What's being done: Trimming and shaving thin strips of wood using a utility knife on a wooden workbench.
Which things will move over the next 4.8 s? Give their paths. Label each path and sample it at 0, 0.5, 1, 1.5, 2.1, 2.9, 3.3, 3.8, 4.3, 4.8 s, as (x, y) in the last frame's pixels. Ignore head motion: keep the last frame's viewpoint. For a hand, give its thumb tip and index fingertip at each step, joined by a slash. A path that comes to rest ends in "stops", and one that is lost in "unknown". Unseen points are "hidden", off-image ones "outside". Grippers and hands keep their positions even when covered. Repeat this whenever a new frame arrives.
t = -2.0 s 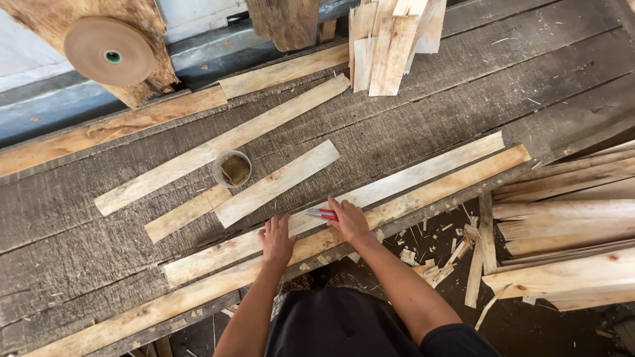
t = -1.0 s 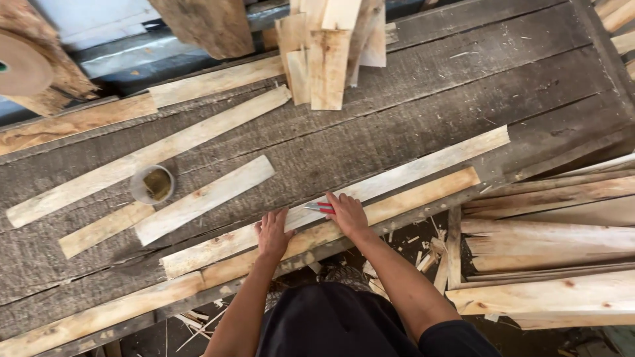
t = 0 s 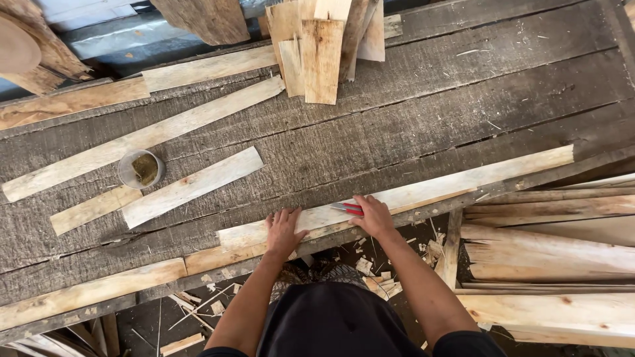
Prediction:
red utility knife: (351, 208) (351, 208) (368, 201) (366, 197) (367, 197) (376, 197) (380, 188) (371, 187) (325, 176) (242, 155)
long pale wood strip: (397, 199) (408, 197) (436, 192) (455, 187) (470, 182) (485, 177) (499, 166) (495, 143) (457, 150) (476, 168)
left hand: (308, 232)/(298, 207) (325, 232)/(319, 207) (329, 238)/(324, 209) (337, 233)/(334, 209) (354, 228)/(352, 204) (370, 222)/(372, 203) (373, 214)/(372, 206) (350, 202)/(345, 183) (301, 201)/(297, 184) (231, 202)/(217, 177)
right hand: (348, 223)/(356, 195) (344, 215)/(357, 193) (365, 204)/(377, 198) (363, 202)/(374, 195) (363, 203)/(372, 192) (374, 202)/(381, 191) (381, 195)/(387, 180) (373, 192)/(374, 180) (329, 183)/(329, 172) (240, 158)/(246, 153)

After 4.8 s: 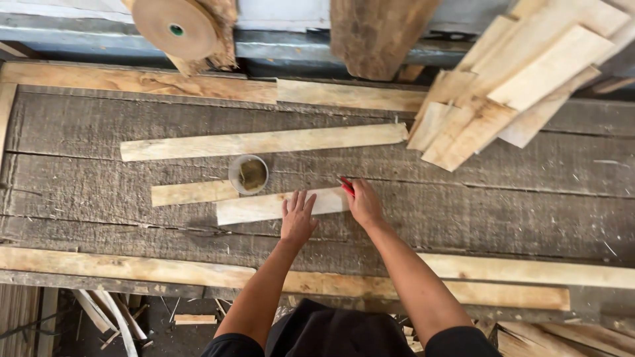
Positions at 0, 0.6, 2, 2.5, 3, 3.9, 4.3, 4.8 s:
red utility knife: (347, 186) (303, 145) (431, 232) (493, 276) (504, 274) (536, 257) (579, 241) (612, 230)
short wide whitish wood strip: (285, 205) (281, 206) (350, 235) (359, 247) stops
medium beige wood strip with dark speckles: (265, 142) (258, 141) (397, 207) (462, 261) (467, 257) (530, 251) (575, 241) (610, 230)
left hand: (316, 222)/(313, 195) (310, 222)/(305, 190) (408, 247)/(409, 235) (429, 262)/(438, 232) (431, 258)/(440, 232) (484, 254)/(493, 228) (524, 249)/(529, 225) (557, 237)/(563, 214)
right hand: (345, 188)/(351, 185) (305, 158)/(307, 128) (430, 239)/(443, 215) (491, 283)/(503, 256) (502, 282)/(514, 256) (535, 265)/(547, 240) (580, 252)/(590, 226) (616, 239)/(626, 214)

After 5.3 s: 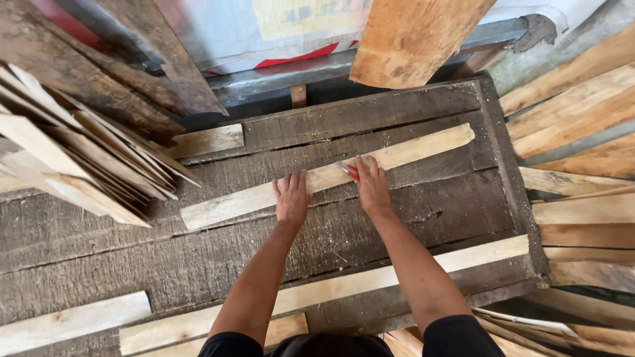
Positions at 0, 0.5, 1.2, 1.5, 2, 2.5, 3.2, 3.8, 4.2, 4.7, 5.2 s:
red utility knife: (352, 173) (348, 181) (371, 219) (377, 236) (406, 228) (395, 209) (380, 185) (363, 151) (348, 142) (333, 138) (333, 138)
medium beige wood strip with dark speckles: (330, 176) (338, 180) (373, 241) (361, 247) (385, 239) (382, 193) (353, 174) (343, 136) (337, 123) (334, 114) (336, 113)
left hand: (309, 194)/(303, 170) (312, 196)/(309, 173) (324, 232)/(329, 208) (332, 244)/(330, 229) (360, 264)/(358, 253) (355, 256)/(336, 224) (310, 216)/(304, 189) (291, 166)/(293, 141) (282, 155)/(287, 124) (281, 143)/(287, 112) (279, 143)/(286, 114)
right hand: (357, 181)/(358, 156) (352, 192)/(352, 164) (369, 231)/(368, 225) (370, 244)/(368, 238) (394, 229)/(395, 227) (385, 200)/(386, 200) (372, 175)/(370, 173) (353, 152)/(362, 139) (342, 142)/(352, 127) (331, 144)/(340, 123) (330, 144)/(338, 124)

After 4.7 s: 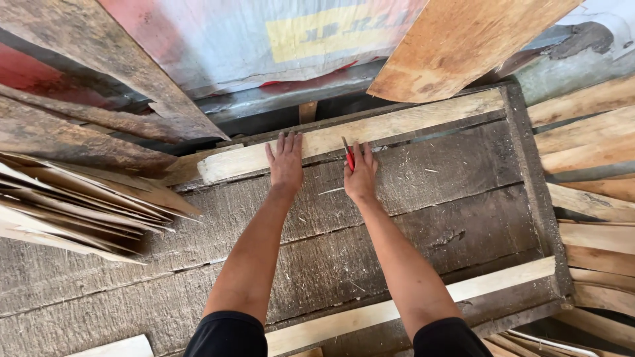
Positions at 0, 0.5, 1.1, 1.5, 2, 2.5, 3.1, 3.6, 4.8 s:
red utility knife: (349, 159) (348, 158) (347, 160) (348, 160) (349, 160) (348, 161) (330, 168) (325, 177) (275, 183)
medium beige wood strip with dark speckles: (351, 134) (353, 132) (352, 131) (355, 131) (357, 131) (355, 132) (355, 135) (356, 134) (351, 155)
left hand: (292, 166)/(298, 132) (289, 165)/(297, 132) (286, 165)/(295, 133) (263, 168)/(246, 149) (256, 170)/(247, 152) (254, 171)/(247, 153) (247, 176)/(243, 162) (252, 179)/(228, 153) (243, 186)/(235, 170)
right hand: (347, 166)/(357, 142) (345, 165)/(354, 142) (344, 167)/(354, 144) (346, 168)/(355, 144) (346, 169)/(356, 145) (346, 170)/(354, 144) (326, 175)/(328, 159) (321, 183)/(322, 171) (270, 191)/(276, 177)

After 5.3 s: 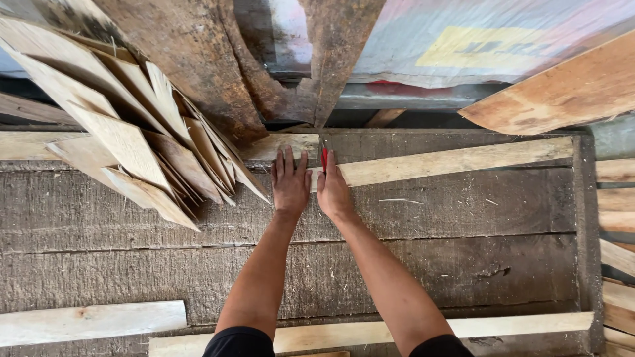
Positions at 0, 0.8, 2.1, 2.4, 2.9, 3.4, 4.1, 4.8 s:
red utility knife: (324, 158) (319, 152) (319, 167) (319, 180) (323, 155) (320, 153) (320, 151) hidden
right hand: (320, 173)/(334, 150) (310, 170)/(327, 144) (318, 184)/(325, 160) (318, 200)/(328, 172) (319, 165)/(331, 142) (318, 164)/(330, 141) (318, 163)/(329, 140) (314, 168)/(327, 139)

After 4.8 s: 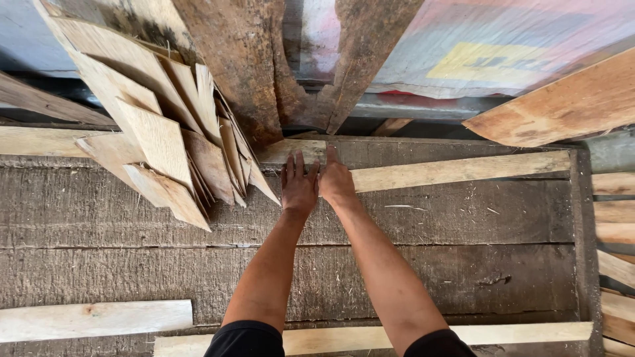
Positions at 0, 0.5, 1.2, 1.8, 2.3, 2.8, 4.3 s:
red utility knife: hidden hidden hidden (329, 182) (332, 161) (329, 160) (328, 187)
right hand: (322, 173)/(335, 146) (319, 174)/(333, 152) (321, 188)/(331, 166) (327, 196)/(336, 174) (330, 172)/(339, 149) (326, 170)/(339, 149) (326, 201)/(336, 177)

